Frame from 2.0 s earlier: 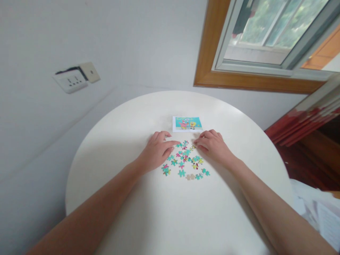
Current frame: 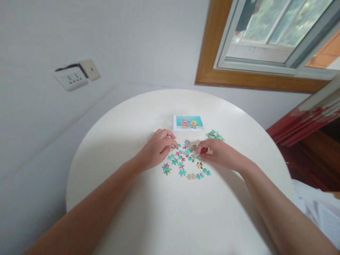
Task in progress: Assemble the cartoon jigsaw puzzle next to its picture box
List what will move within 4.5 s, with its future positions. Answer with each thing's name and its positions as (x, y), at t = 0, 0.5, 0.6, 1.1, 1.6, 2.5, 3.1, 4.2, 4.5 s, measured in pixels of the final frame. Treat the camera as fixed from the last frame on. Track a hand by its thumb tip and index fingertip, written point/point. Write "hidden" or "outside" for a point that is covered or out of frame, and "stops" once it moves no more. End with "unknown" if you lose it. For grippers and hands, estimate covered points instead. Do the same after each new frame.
pile of multicoloured jigsaw pieces: (185, 161) (185, 161) (185, 161) (185, 161) (185, 161) (183, 160) (183, 160) (180, 158) (178, 159)
left hand: (167, 145)/(176, 149) (168, 147)/(177, 150) (168, 147)/(177, 149) (169, 147)/(178, 150) (170, 147)/(178, 150) (172, 149)/(179, 151) (172, 150)/(180, 152) (163, 167)/(169, 159) (161, 144)/(165, 143)
right hand: (202, 156)/(198, 157) (196, 155)/(190, 157) (199, 152)/(193, 155) (207, 153)/(198, 155) (214, 167)/(205, 171) (201, 171)/(195, 175) (204, 168)/(199, 170) (199, 147)/(190, 144) (194, 149)/(183, 144)

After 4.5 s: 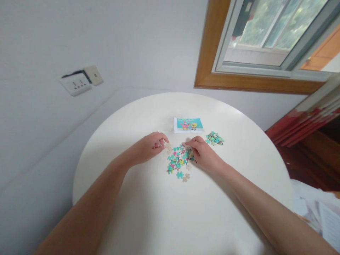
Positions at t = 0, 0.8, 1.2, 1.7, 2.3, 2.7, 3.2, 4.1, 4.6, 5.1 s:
pile of multicoloured jigsaw pieces: (180, 160) (175, 164) (174, 163) (173, 162) (166, 152) (159, 154) (150, 146) (146, 147) stops
left hand: (164, 146)/(167, 144) (170, 163)/(173, 156) (166, 162)/(169, 157) (165, 150)/(166, 148) (193, 166)/(195, 165) (170, 148)/(170, 150) (177, 149)/(179, 149) (167, 144)/(165, 144) (175, 143)/(172, 143) (183, 152)/(181, 153)
right hand: (195, 150)/(184, 145) (181, 174)/(175, 168) (182, 164)/(175, 164) (189, 156)/(178, 153) (205, 140)/(199, 139) (210, 135)/(205, 134) (220, 128)/(216, 127) (225, 126)/(220, 125) (219, 132)/(218, 133) (206, 144)/(206, 140)

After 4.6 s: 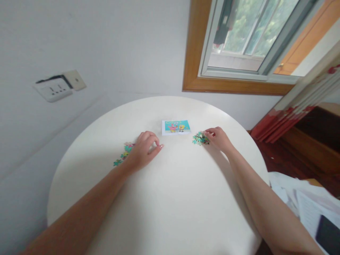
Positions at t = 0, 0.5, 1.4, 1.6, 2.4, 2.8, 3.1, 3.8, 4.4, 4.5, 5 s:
pile of teal jigsaw pieces: (201, 139) (195, 143) (181, 169) (182, 171) (183, 167) stops
teal-green jigsaw piece: hidden hidden hidden (176, 163) (173, 148) (172, 146) stops
light green jigsaw piece: hidden hidden hidden hidden hidden hidden hidden hidden (179, 173) (179, 173) (176, 143)
left hand: (161, 145)/(158, 146) (169, 154)/(167, 155) (175, 168)/(174, 161) (175, 167)/(175, 164) (171, 144)/(169, 149) (172, 142)/(169, 144) (171, 144)/(171, 144) (171, 147)/(170, 144) stops
right hand: (205, 132)/(204, 133) (192, 145)/(193, 141) (185, 169)/(181, 165) (181, 168)/(180, 165) (179, 151)/(178, 153) (182, 153)/(181, 156) (182, 156)/(180, 158) (188, 168)/(181, 165) (183, 174)/(180, 172) (182, 172)/(181, 171) (180, 142)/(177, 143)

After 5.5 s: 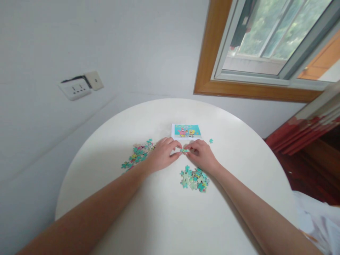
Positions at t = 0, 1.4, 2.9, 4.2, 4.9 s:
right hand: (186, 153)/(184, 149) (192, 152)/(186, 149) (201, 178)/(195, 175) (215, 184)/(210, 182) (210, 175)/(206, 179)

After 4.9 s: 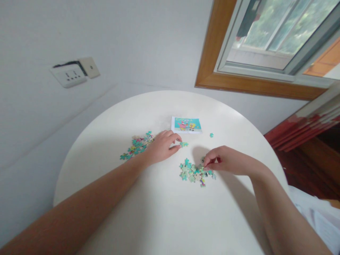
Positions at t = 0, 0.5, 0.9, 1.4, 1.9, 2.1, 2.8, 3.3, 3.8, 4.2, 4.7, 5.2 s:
green jigsaw piece: hidden hidden hidden hidden hidden hidden hidden (190, 170) (194, 160) (193, 157) (195, 150) (193, 148)
right hand: (209, 168)/(205, 172) (204, 152)/(203, 156) (205, 154)/(205, 157) (205, 151)/(207, 157) (207, 155)/(201, 155) (201, 161)/(195, 162) (198, 165)/(193, 164) (194, 170)/(191, 170) (198, 162)/(197, 158) (197, 158)/(195, 157) (198, 150)/(197, 147) (197, 151)/(193, 147)

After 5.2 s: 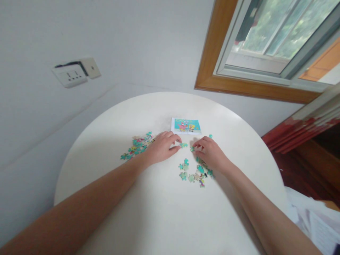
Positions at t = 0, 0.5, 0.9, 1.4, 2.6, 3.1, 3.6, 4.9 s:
right hand: (196, 152)/(193, 148) (192, 147)/(189, 143) (190, 148)/(188, 144) (191, 147)/(187, 143) (194, 146)/(188, 146) (199, 146)/(192, 144) (211, 170)/(201, 169) (211, 163)/(208, 164)

